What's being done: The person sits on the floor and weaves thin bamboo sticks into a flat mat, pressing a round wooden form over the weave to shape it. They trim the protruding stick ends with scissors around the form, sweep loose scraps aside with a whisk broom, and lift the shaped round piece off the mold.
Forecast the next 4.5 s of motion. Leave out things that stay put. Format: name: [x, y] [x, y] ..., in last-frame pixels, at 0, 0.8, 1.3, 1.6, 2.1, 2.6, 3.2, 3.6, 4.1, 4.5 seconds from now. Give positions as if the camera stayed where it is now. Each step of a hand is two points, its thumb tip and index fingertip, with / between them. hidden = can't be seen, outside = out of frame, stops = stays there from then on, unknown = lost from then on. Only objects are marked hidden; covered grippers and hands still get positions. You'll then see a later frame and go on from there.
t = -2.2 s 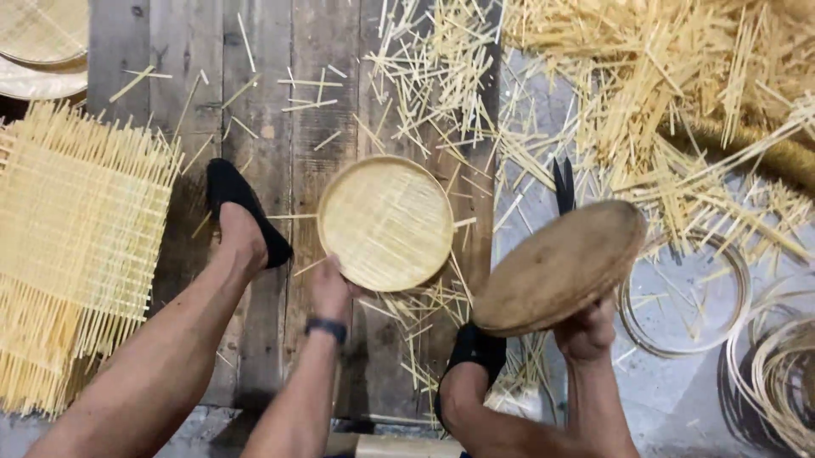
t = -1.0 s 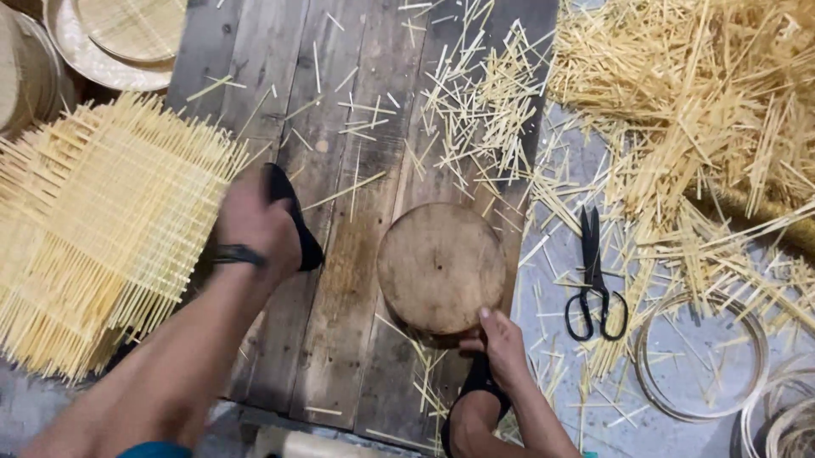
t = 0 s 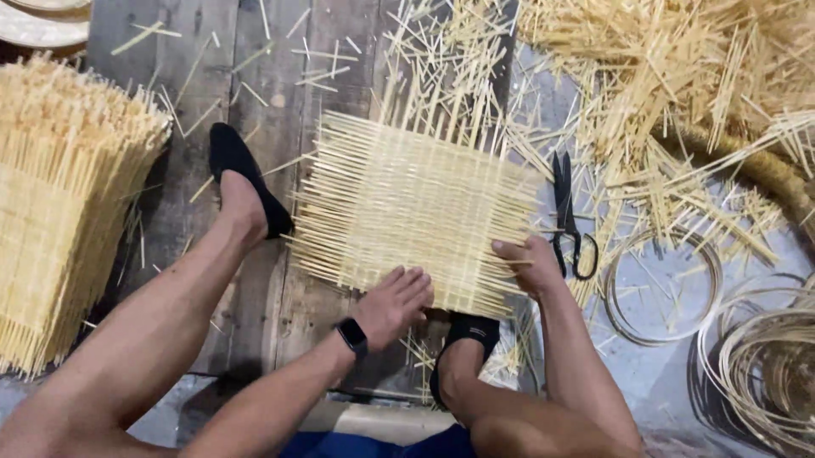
thin bamboo hoop: [662, 284] [662, 284] [709, 304] [625, 223] [527, 362] [481, 219] [444, 169] [433, 208] [431, 210] [439, 211]
left hand: [416, 312]/[430, 289] [402, 262]/[444, 238] [417, 306]/[458, 251] [528, 216]/[538, 190] [423, 168]/[466, 247] [382, 172]/[408, 178] [339, 145]/[355, 165] [363, 203]/[357, 198] [367, 207]/[362, 197] [373, 206]/[365, 200]
right hand: [496, 244]/[492, 232] [614, 278]/[632, 287] [702, 307]/[702, 305] [552, 291]/[559, 275] [447, 264]/[463, 251] [574, 152]/[559, 146] [565, 181]/[535, 188] [500, 213]/[507, 199] [504, 211]/[509, 205] [506, 218]/[511, 212]

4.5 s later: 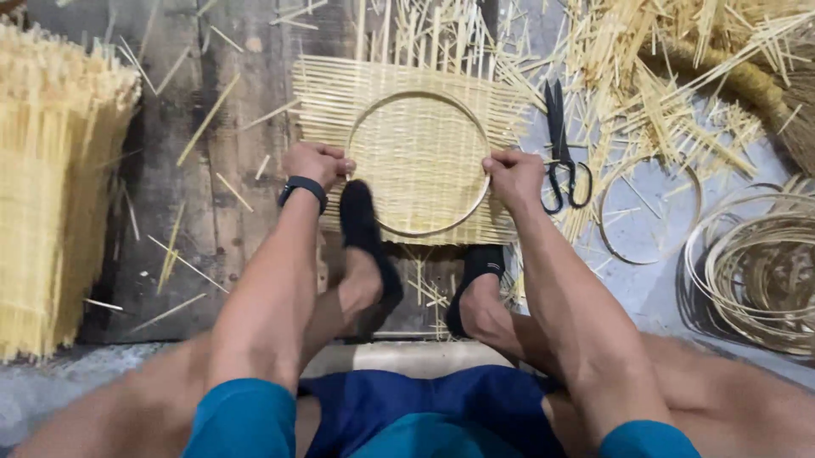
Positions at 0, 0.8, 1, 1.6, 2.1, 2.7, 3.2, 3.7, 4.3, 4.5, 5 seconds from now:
round wooden mold: hidden hidden hidden hidden hidden hidden hidden [434, 105] [409, 160] [425, 147] [410, 142]
woven bamboo mat: [414, 155] [414, 155] [397, 121] [420, 130] [416, 143] [415, 147] [407, 155] [439, 94] [420, 150] [442, 131] [423, 133]
thin bamboo hoop: [418, 163] [413, 174] [408, 154] [424, 154] [414, 170] [412, 168] [402, 171] [429, 110] [409, 160] [424, 150] [409, 146]
black scissors: [560, 153] [560, 153] [560, 153] [560, 153] [560, 153] [560, 153] [560, 153] [560, 153] [530, 164] [529, 184] [517, 218]
left hand: [350, 162]/[341, 158] [349, 166]/[342, 162] [407, 90]/[404, 70] [420, 82]/[421, 76] [417, 89]/[408, 104] [413, 79]/[405, 92] [370, 86]/[363, 114] [422, 146]/[402, 139] [417, 208]/[432, 141] [454, 196]/[456, 123] [455, 158]/[393, 97]
right hand: [485, 160]/[488, 155] [479, 170]/[484, 161] [379, 217]/[393, 149] [380, 210]/[377, 181] [440, 97]/[438, 95] [459, 101]/[458, 127] [457, 111]/[455, 139] [577, 198]/[579, 200] [529, 202]/[545, 188] [524, 216]/[529, 212] [509, 240]/[533, 242]

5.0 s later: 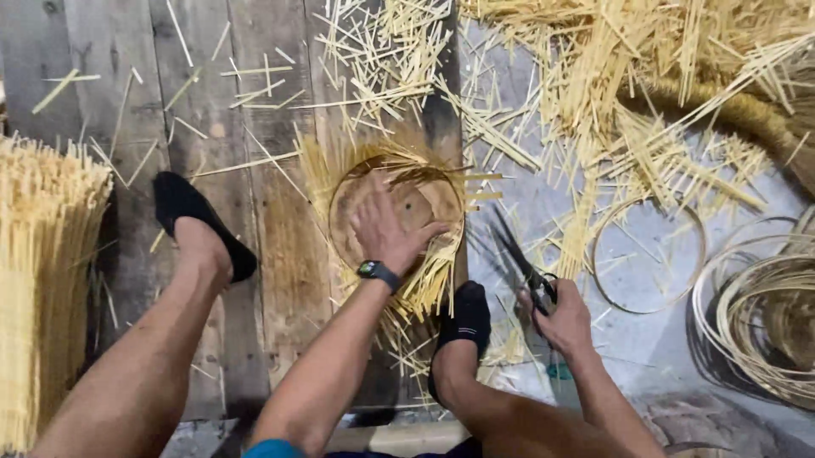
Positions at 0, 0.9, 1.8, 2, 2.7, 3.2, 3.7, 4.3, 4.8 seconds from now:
round wooden mold: [397, 214] [401, 221] [400, 232] [406, 236] [399, 239] stops
woven bamboo mat: [397, 219] [401, 224] [397, 232] stops
thin bamboo hoop: [397, 216] [401, 223] [400, 232] [406, 236] [399, 239] stops
black scissors: [528, 272] [494, 198] [488, 190] [488, 194] [477, 190] [475, 186] [480, 192] [486, 192] [500, 196]
left hand: [447, 223]/[374, 171] [419, 245]/[392, 189] [437, 261]/[422, 211] [438, 268]/[429, 219] [406, 284]/[434, 243] [415, 266]/[406, 197] [399, 263]/[428, 213] [436, 259]/[417, 210] [445, 257]/[380, 204]
right hand: [521, 295]/[551, 294] [513, 210]/[533, 202] [518, 197]/[528, 192] [501, 210]/[520, 193] [516, 208]/[524, 190] [518, 200]/[529, 195] [517, 196]/[530, 197] [525, 203]/[532, 196] [510, 206]/[526, 193]

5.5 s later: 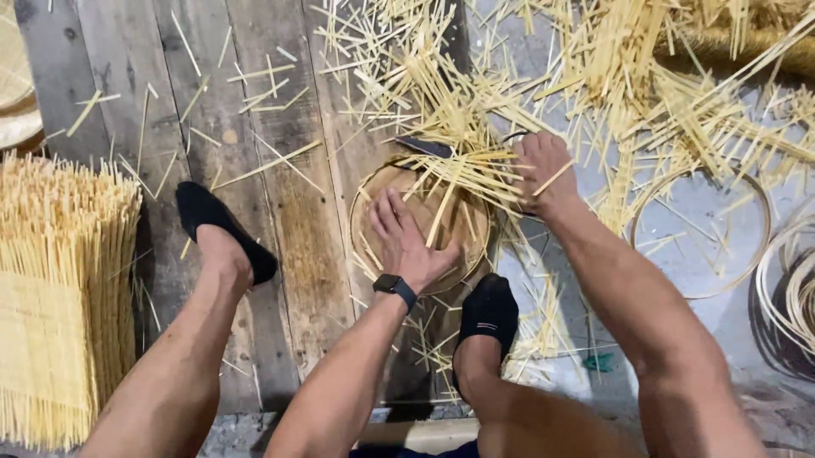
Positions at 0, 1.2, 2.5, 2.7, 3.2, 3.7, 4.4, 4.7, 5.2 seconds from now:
round wooden mold: [422, 225] [417, 233] [439, 249] [436, 239] [432, 237] [436, 230] [429, 217] [464, 225] [446, 230]
woven bamboo mat: [422, 225] [415, 234] [440, 248] [438, 239] [432, 237] [435, 233] [427, 219] [457, 212] [432, 209]
thin bamboo hoop: [422, 225] [415, 234] [440, 248] [438, 239] [432, 237] [435, 233] [427, 219] [457, 212] [432, 209]
black scissors: [474, 158] [496, 181] [606, 192] stops
left hand: [455, 238]/[389, 188] [423, 273]/[451, 210] [451, 179]/[436, 175] [366, 183]/[365, 187] [374, 213]/[368, 217] [396, 271]/[404, 272] [399, 268]/[383, 249] [417, 261]/[404, 220] [395, 227]/[398, 206]
right hand: [527, 162]/[539, 171] [535, 190]/[547, 186] [496, 226]/[500, 228] [496, 241]/[499, 244] [496, 244]/[494, 245] [487, 265]/[480, 268] [478, 260]/[477, 249] [493, 216]/[460, 207] [477, 228]/[467, 210]

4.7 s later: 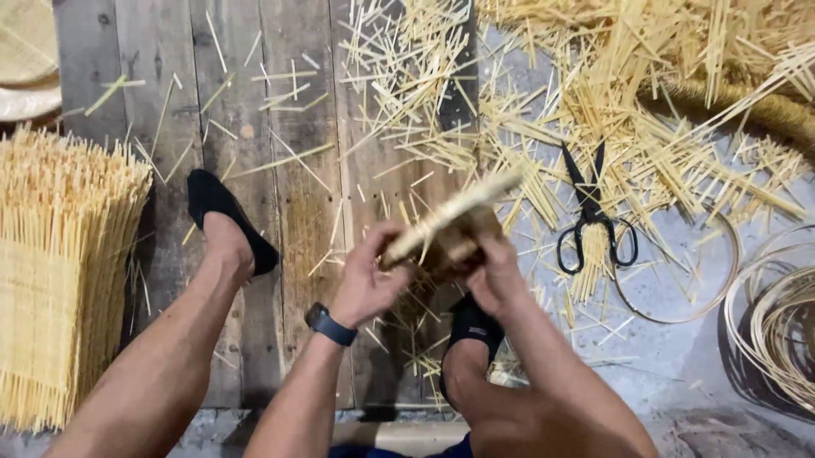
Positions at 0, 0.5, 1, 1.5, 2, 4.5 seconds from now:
round wooden mold: [452, 232] [434, 236] [518, 254] [527, 279] [390, 236] [23, 402]
woven bamboo mat: [448, 216] [425, 213] [330, 192] outside outside hidden
thin bamboo hoop: [448, 216] [425, 213] [330, 192] outside outside hidden
straw whisk broom: [762, 112] [762, 112] [762, 112] [762, 112] [762, 112] [539, 53]
left hand: [406, 262]/[396, 222] [388, 227]/[392, 209] [308, 246]/[315, 243] [368, 100]/[370, 98] [329, 226]/[333, 218] outside
right hand: [480, 224]/[448, 216] [462, 237]/[454, 219] [566, 248]/[533, 227] [573, 278]/[543, 259] [453, 246]/[438, 245] [613, 151]/[605, 139]

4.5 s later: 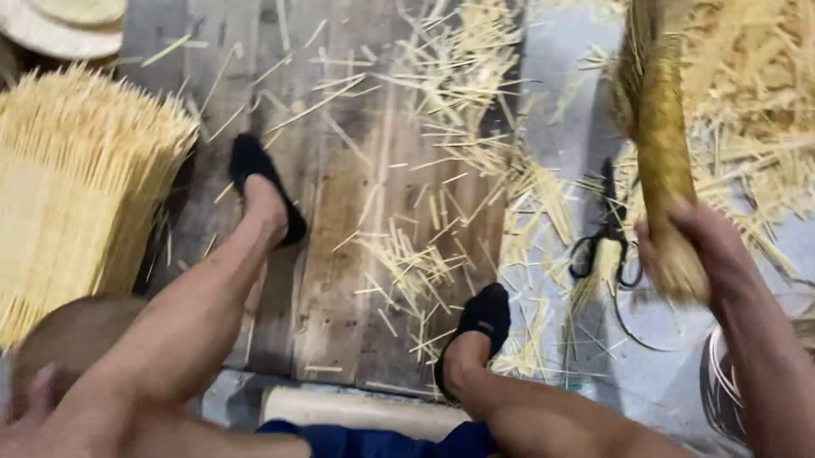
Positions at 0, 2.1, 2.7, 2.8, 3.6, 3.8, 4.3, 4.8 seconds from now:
round wooden mold: [74, 346] [218, 301] [181, 344] [178, 342] [225, 226] [227, 211] [387, 189] [439, 210]
straw whisk broom: [660, 108] [527, 282] [358, 166] [443, 110] [611, 155] [437, 260] [795, 165] [678, 222]
left hand: [117, 69]/[68, 54] [189, 308]/[165, 314] [149, 356]/[130, 358] [148, 353]/[130, 362] [176, 191]/[166, 203] [185, 192]/[169, 201] [336, 165]/[326, 187] [377, 218]/[371, 217]
right hand: [662, 207]/[651, 194] [648, 323]/[650, 272] [409, 214]/[422, 191] [485, 157]/[501, 149] [603, 227]/[607, 197] [471, 318]/[457, 274] [724, 229]/[794, 203] [514, 290]/[518, 286]

